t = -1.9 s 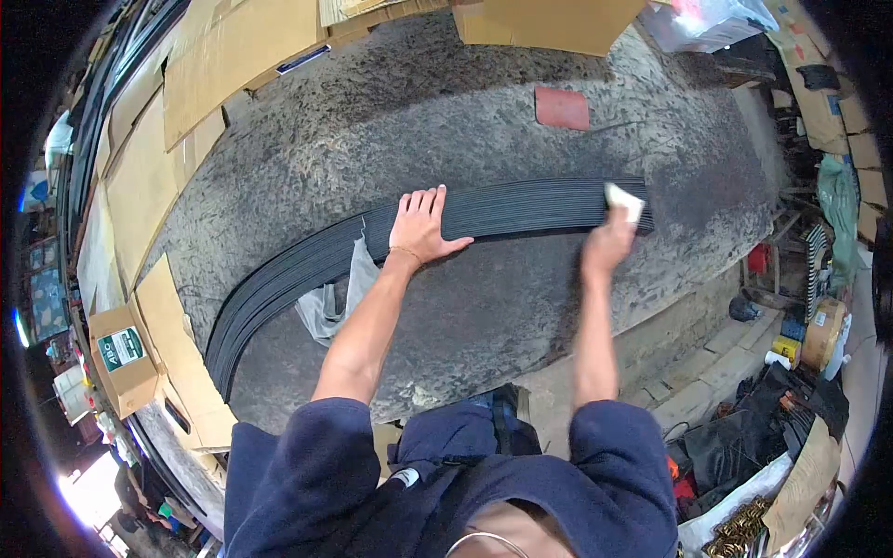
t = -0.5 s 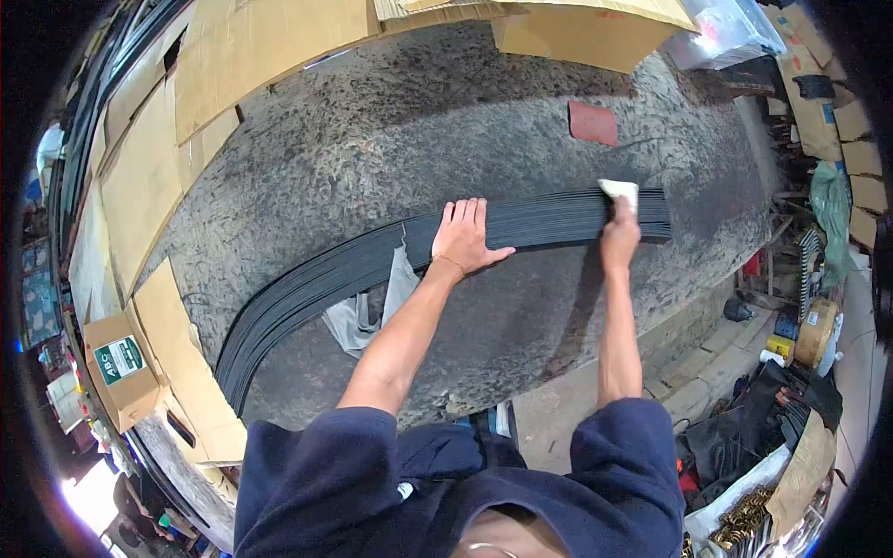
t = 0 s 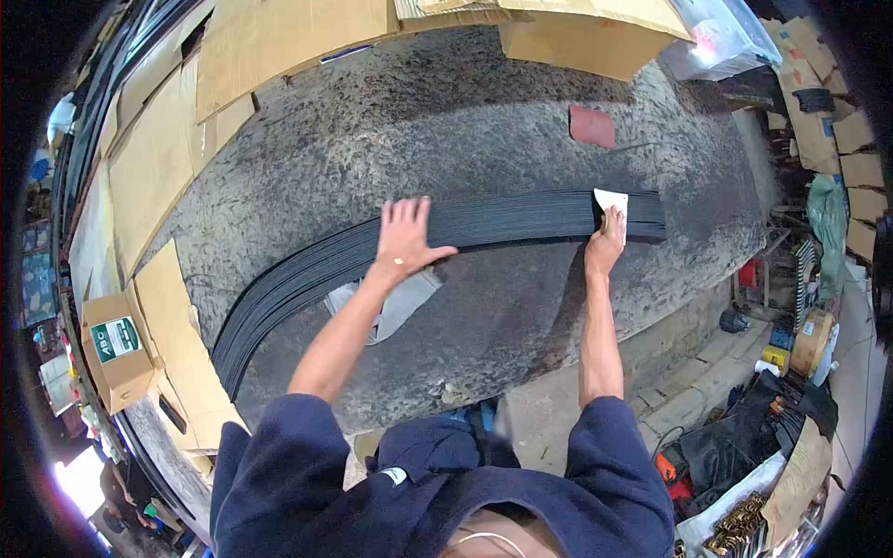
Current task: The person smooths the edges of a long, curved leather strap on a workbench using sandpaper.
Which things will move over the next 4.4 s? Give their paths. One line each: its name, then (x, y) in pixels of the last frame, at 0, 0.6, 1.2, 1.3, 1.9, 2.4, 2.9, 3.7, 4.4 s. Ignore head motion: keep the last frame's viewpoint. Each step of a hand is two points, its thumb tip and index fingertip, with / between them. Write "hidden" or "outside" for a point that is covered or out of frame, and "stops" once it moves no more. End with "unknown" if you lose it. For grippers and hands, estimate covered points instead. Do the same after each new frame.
folded sandpaper, white back and red grit side: (613, 205) (610, 214) (444, 206) (544, 188) (480, 216) (495, 232) (596, 223) (566, 212) (569, 210)
left hand: (455, 251)/(426, 197) (435, 251)/(406, 205) stops
right hand: (604, 219)/(607, 209) (593, 234)/(596, 215) (457, 233)/(448, 210) (545, 217)/(541, 194) (480, 243)/(480, 221) (508, 258)/(502, 237) (581, 245)/(588, 226) (557, 232)/(560, 215) (564, 228)/(564, 214)

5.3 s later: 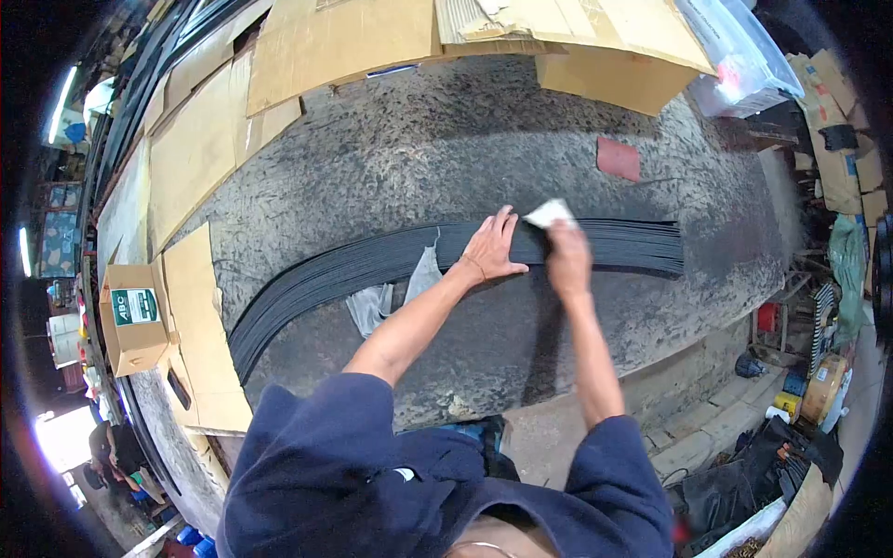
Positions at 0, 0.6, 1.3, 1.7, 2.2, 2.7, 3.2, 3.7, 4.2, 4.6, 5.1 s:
folded sandpaper, white back and red grit side: (551, 216) (523, 219) (540, 224) (504, 229) (542, 243) (620, 255) (532, 242) (476, 253) (509, 245) (456, 257) (553, 251)
left hand: (524, 269)/(513, 218) (483, 268)/(465, 215) (481, 269)/(462, 213) (479, 266)/(463, 214) (477, 267)/(467, 218) (478, 269)/(465, 219) (478, 264)/(468, 214) (451, 270)/(437, 222) (437, 272)/(414, 221) (427, 278)/(408, 232) (432, 272)/(408, 224)
right hand: (561, 245)/(554, 224) (524, 244)/(521, 223) (535, 246)/(536, 221) (535, 248)/(536, 223) (547, 267)/(543, 249) (606, 275)/(613, 259) (532, 262)/(532, 250) (488, 277)/(480, 258) (515, 275)/(508, 253) (468, 282)/(458, 264) (552, 276)/(551, 258)

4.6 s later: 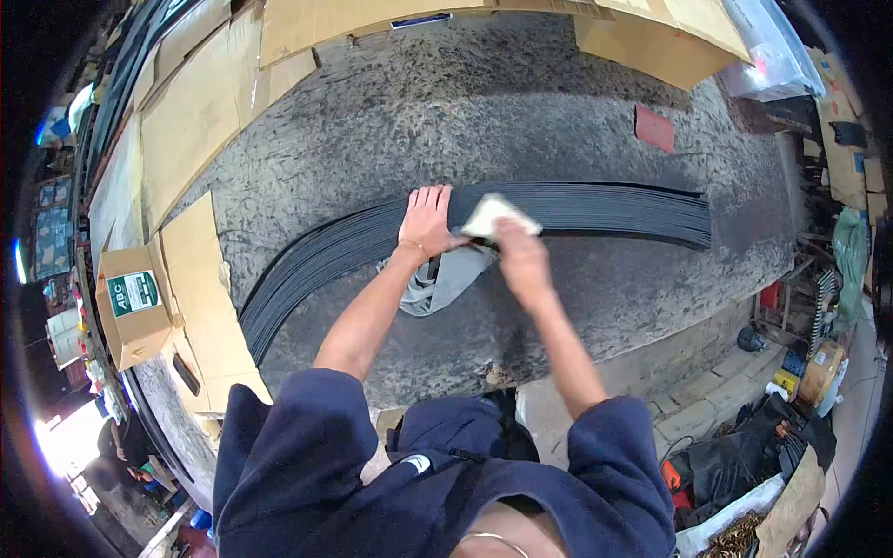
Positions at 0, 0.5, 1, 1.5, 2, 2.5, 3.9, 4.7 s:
folded sandpaper, white back and red grit side: (500, 219) (599, 217) (613, 209) (613, 200) (498, 182) (551, 181) (559, 181) (538, 208)
left hand: (466, 241)/(447, 191) (473, 235)/(447, 183) (474, 234)/(448, 179) (475, 234)/(448, 180) (471, 236)/(445, 181) (474, 234)/(446, 181) (524, 235)/(506, 173) (533, 215)/(515, 193)
right hand: (512, 245)/(502, 227) (597, 242)/(596, 223) (605, 234)/(609, 218) (603, 216)/(603, 201) (501, 209)/(497, 186) (555, 210)/(549, 188) (567, 208)/(561, 190) (558, 206)/(548, 202)

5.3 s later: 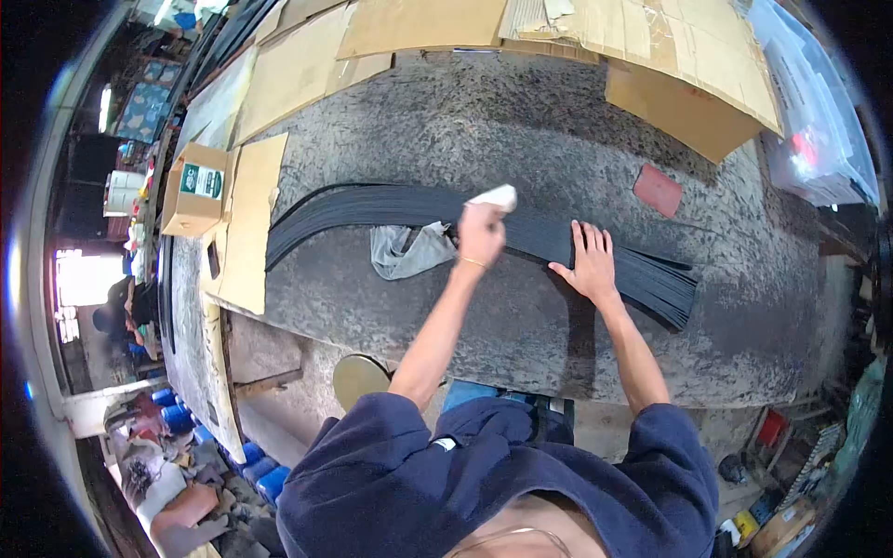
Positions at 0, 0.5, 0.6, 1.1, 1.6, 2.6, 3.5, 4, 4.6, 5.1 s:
folded sandpaper, white back and red grit side: (493, 201) (534, 243) (442, 216) (519, 237) (430, 209) (439, 211) (470, 205) (490, 196) (444, 192) (525, 228)
left hand: (498, 218)/(499, 209) (526, 258)/(538, 239) (465, 237)/(467, 219) (503, 245)/(508, 227) (461, 223)/(458, 208) (466, 230)/(463, 212) (477, 225)/(482, 208) (485, 215)/(488, 199) (469, 211)/(470, 197) (492, 224)/(493, 210)

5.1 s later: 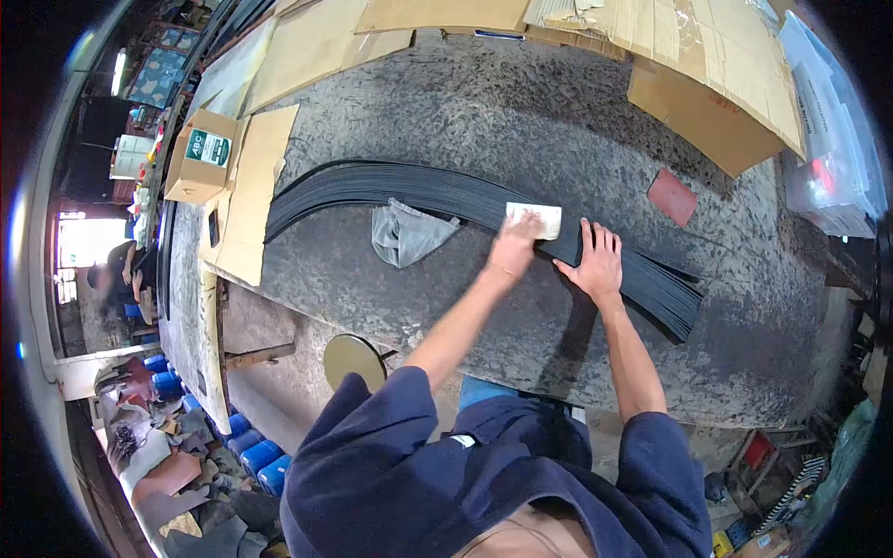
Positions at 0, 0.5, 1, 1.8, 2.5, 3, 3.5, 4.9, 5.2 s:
folded sandpaper, white back and red grit side: (533, 220) (434, 192) (501, 226) (437, 194) (447, 173) (524, 199) (420, 184) (486, 273) (486, 273)
left hand: (499, 214)/(502, 199) (462, 205)/(465, 192) (490, 234)/(496, 218) (468, 212)/(473, 200) (469, 188)/(471, 179) (509, 210)/(515, 196) (455, 204)/(459, 193) (503, 204)/(495, 172) (502, 203)/(497, 171)
right hand: (556, 262)/(585, 219) (557, 261)/(586, 218) (557, 262)/(586, 218) (558, 259)/(587, 217) (558, 262)/(587, 219) (556, 261)/(592, 218) (556, 262)/(593, 217) (563, 259)/(608, 223) (564, 257)/(610, 222)

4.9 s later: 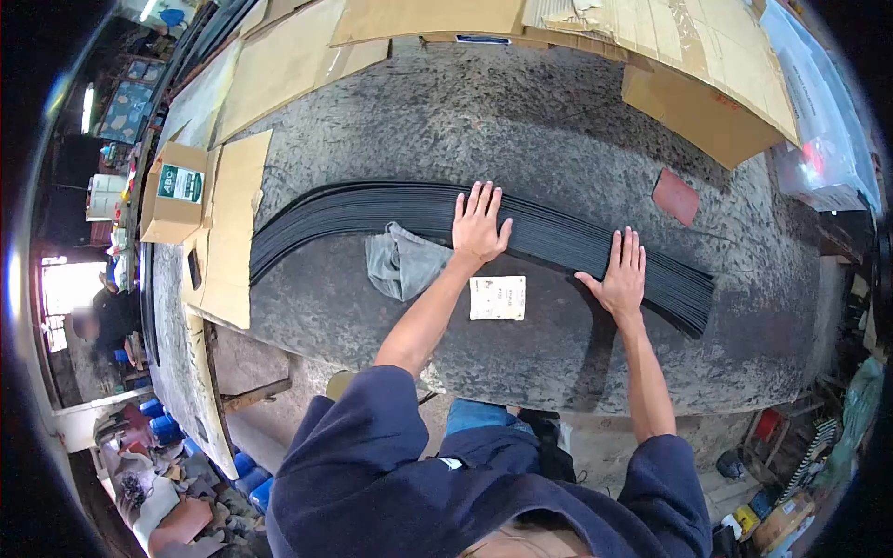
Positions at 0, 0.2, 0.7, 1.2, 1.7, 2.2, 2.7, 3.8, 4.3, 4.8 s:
folded sandpaper, white back and red grit side: (497, 297) (497, 297) (497, 297) (541, 256) (548, 248) (453, 204) (546, 226) (550, 227) (551, 221) (447, 212)
left hand: (508, 222)/(497, 188) (507, 221)/(499, 187) (517, 248)/(498, 208) (547, 277)/(561, 250) (548, 261)/(559, 239) (507, 220)/(508, 206) (558, 238)/(562, 222) (546, 238)/(553, 220) (545, 234)/(553, 218) (508, 228)/(515, 222)

